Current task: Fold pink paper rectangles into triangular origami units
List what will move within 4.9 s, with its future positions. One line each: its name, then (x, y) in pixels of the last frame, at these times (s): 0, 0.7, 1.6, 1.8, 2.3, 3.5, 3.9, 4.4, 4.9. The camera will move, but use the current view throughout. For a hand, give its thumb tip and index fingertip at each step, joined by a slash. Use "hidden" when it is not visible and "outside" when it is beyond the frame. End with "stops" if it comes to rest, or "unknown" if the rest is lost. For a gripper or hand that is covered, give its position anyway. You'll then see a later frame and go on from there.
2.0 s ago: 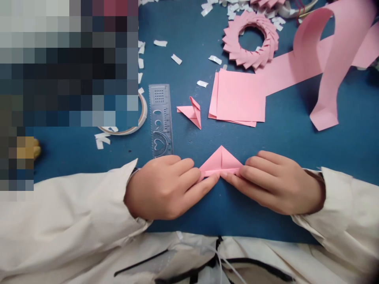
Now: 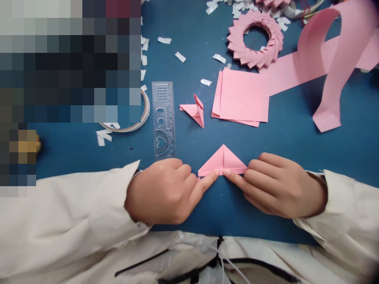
left hand: (200, 189)/(215, 177) (201, 186)/(218, 174) (197, 188)/(210, 174) (195, 192)/(211, 176) (194, 202)/(207, 177) (197, 197)/(211, 177) (200, 190)/(217, 175) (197, 193)/(213, 178) (196, 210)/(206, 185)
right hand: (242, 190)/(233, 179) (237, 190)/(226, 173) (239, 193)/(235, 176) (241, 195)/(238, 178) (240, 192)/(244, 177) (237, 192)/(225, 178) (237, 195)/(225, 179) (238, 193)/(229, 177) (241, 196)/(247, 185)

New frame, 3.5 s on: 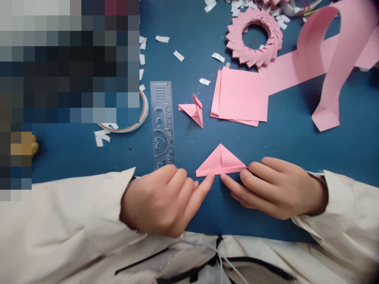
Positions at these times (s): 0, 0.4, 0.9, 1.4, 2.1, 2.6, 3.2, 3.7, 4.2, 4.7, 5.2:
left hand: (196, 197)/(211, 177) (199, 190)/(216, 175) (196, 193)/(212, 178) (195, 210)/(206, 185) (207, 186)/(218, 175) (206, 183)/(218, 171) (207, 184)/(217, 172) (206, 184)/(217, 172) (211, 185)/(227, 172) (210, 185)/(225, 172) (211, 186)/(229, 171)
right hand: (237, 192)/(225, 178) (236, 194)/(225, 179) (237, 193)/(228, 177) (240, 196)/(247, 185) (241, 201)/(231, 190) (240, 204)/(230, 192) (246, 216)/(243, 193) (249, 224)/(251, 195) (239, 199)/(237, 184) (241, 189)/(256, 189) (237, 195)/(241, 179)

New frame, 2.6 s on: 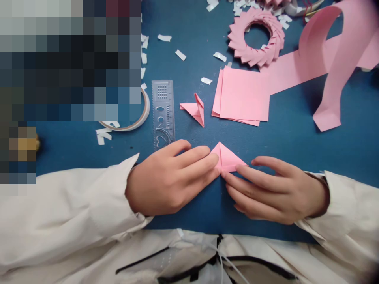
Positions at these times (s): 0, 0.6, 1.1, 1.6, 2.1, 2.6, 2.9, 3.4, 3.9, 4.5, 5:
pink paper folded into a triangle: (223, 159) (223, 160) (223, 160) (224, 160) (224, 159) (224, 159) (226, 158) (223, 160) (226, 159) (226, 172) (225, 176)
left hand: (206, 182)/(219, 170) (207, 183)/(218, 171) (207, 183)/(218, 172) (212, 184)/(227, 171) (211, 184)/(226, 171) (212, 185)/(229, 170) (218, 190)/(235, 168) (212, 194)/(213, 180) (206, 190)/(211, 176) (211, 211)/(221, 183) (209, 220)/(224, 191)
right hand: (240, 203)/(230, 191) (247, 215)/(244, 192) (249, 223)/(252, 195) (239, 198)/(238, 183) (241, 188)/(257, 189) (238, 194)/(241, 178) (238, 193)/(246, 183) (240, 189)/(245, 181) (246, 176)/(244, 169) (241, 183)/(248, 184) (245, 182)/(241, 181)

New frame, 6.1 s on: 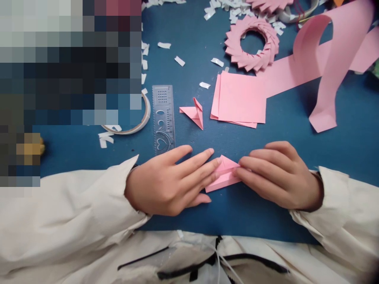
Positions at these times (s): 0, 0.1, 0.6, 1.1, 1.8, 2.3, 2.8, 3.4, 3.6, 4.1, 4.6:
pink paper folded into a triangle: (224, 174) (224, 174) (226, 165) (231, 166) (232, 166) (232, 165) (231, 165) (231, 162) (232, 161) stops
left hand: (209, 198)/(217, 176) (209, 196)/(216, 175) (201, 189)/(209, 179) (212, 194)/(225, 176) (213, 192)/(228, 174) (221, 192)/(230, 170) (235, 198)/(233, 170) (221, 191)/(225, 176) (218, 190)/(222, 174) (220, 188)/(224, 168) (218, 189)/(224, 169)
right hand: (244, 176)/(238, 173) (245, 183)/(237, 180) (241, 177)/(238, 175) (234, 195)/(234, 183) (236, 187)/(249, 185) (243, 170)/(248, 160) (248, 174)/(252, 173) (242, 177)/(248, 171) (242, 177)/(247, 170) (235, 195)/(245, 174) (235, 202)/(234, 178)

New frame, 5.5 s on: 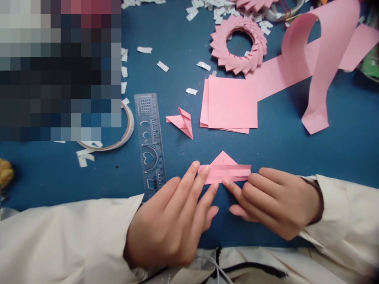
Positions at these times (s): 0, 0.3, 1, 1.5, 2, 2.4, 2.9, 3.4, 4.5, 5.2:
pink paper folded into a triangle: (223, 170) (224, 169) (222, 171) (222, 170) (224, 169) (225, 169) (225, 173) (234, 201) (230, 208) (221, 218)
left hand: (217, 211)/(215, 185) (212, 214)/(214, 184) (208, 225)/(215, 191) (227, 249)/(218, 185) (215, 209)/(216, 185) (216, 198)/(222, 182) (211, 201)/(217, 185) (244, 188)/(241, 193) (241, 198)/(236, 206) (243, 195)/(219, 210)
right hand: (233, 206)/(230, 189) (232, 208)/(231, 193) (219, 220)/(202, 185) (231, 223)/(232, 197) (245, 201)/(253, 207) (239, 198)/(256, 202) (238, 178)/(236, 172) (247, 196)/(256, 204) (243, 200)/(248, 209) (238, 201)/(246, 207)

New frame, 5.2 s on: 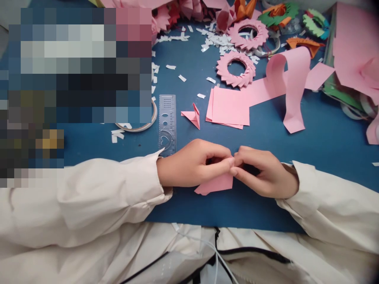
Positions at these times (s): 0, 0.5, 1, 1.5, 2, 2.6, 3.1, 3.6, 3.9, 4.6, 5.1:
pink paper folded into a triangle: (219, 181) (225, 181) (225, 151) (224, 142) (219, 140) (221, 141) (220, 139) (220, 139) (221, 139) (217, 141) (216, 141)
left hand: (235, 161)/(217, 172) (230, 163)/(222, 173) (207, 148)/(201, 155) (201, 144)/(203, 153) (201, 145)/(194, 145) (219, 173)/(224, 143) (220, 173)/(227, 144) (219, 169)/(228, 143) (219, 168)/(228, 142) (207, 158)/(206, 138) (204, 157)/(208, 147)
right hand: (232, 170)/(238, 175) (233, 169)/(233, 173) (236, 154)/(239, 157) (233, 150)/(235, 139) (235, 145)/(238, 144) (233, 150)/(229, 141) (232, 155)/(227, 143) (233, 151)/(228, 141) (232, 152)/(232, 146) (230, 157)/(234, 147) (233, 155)/(229, 152)

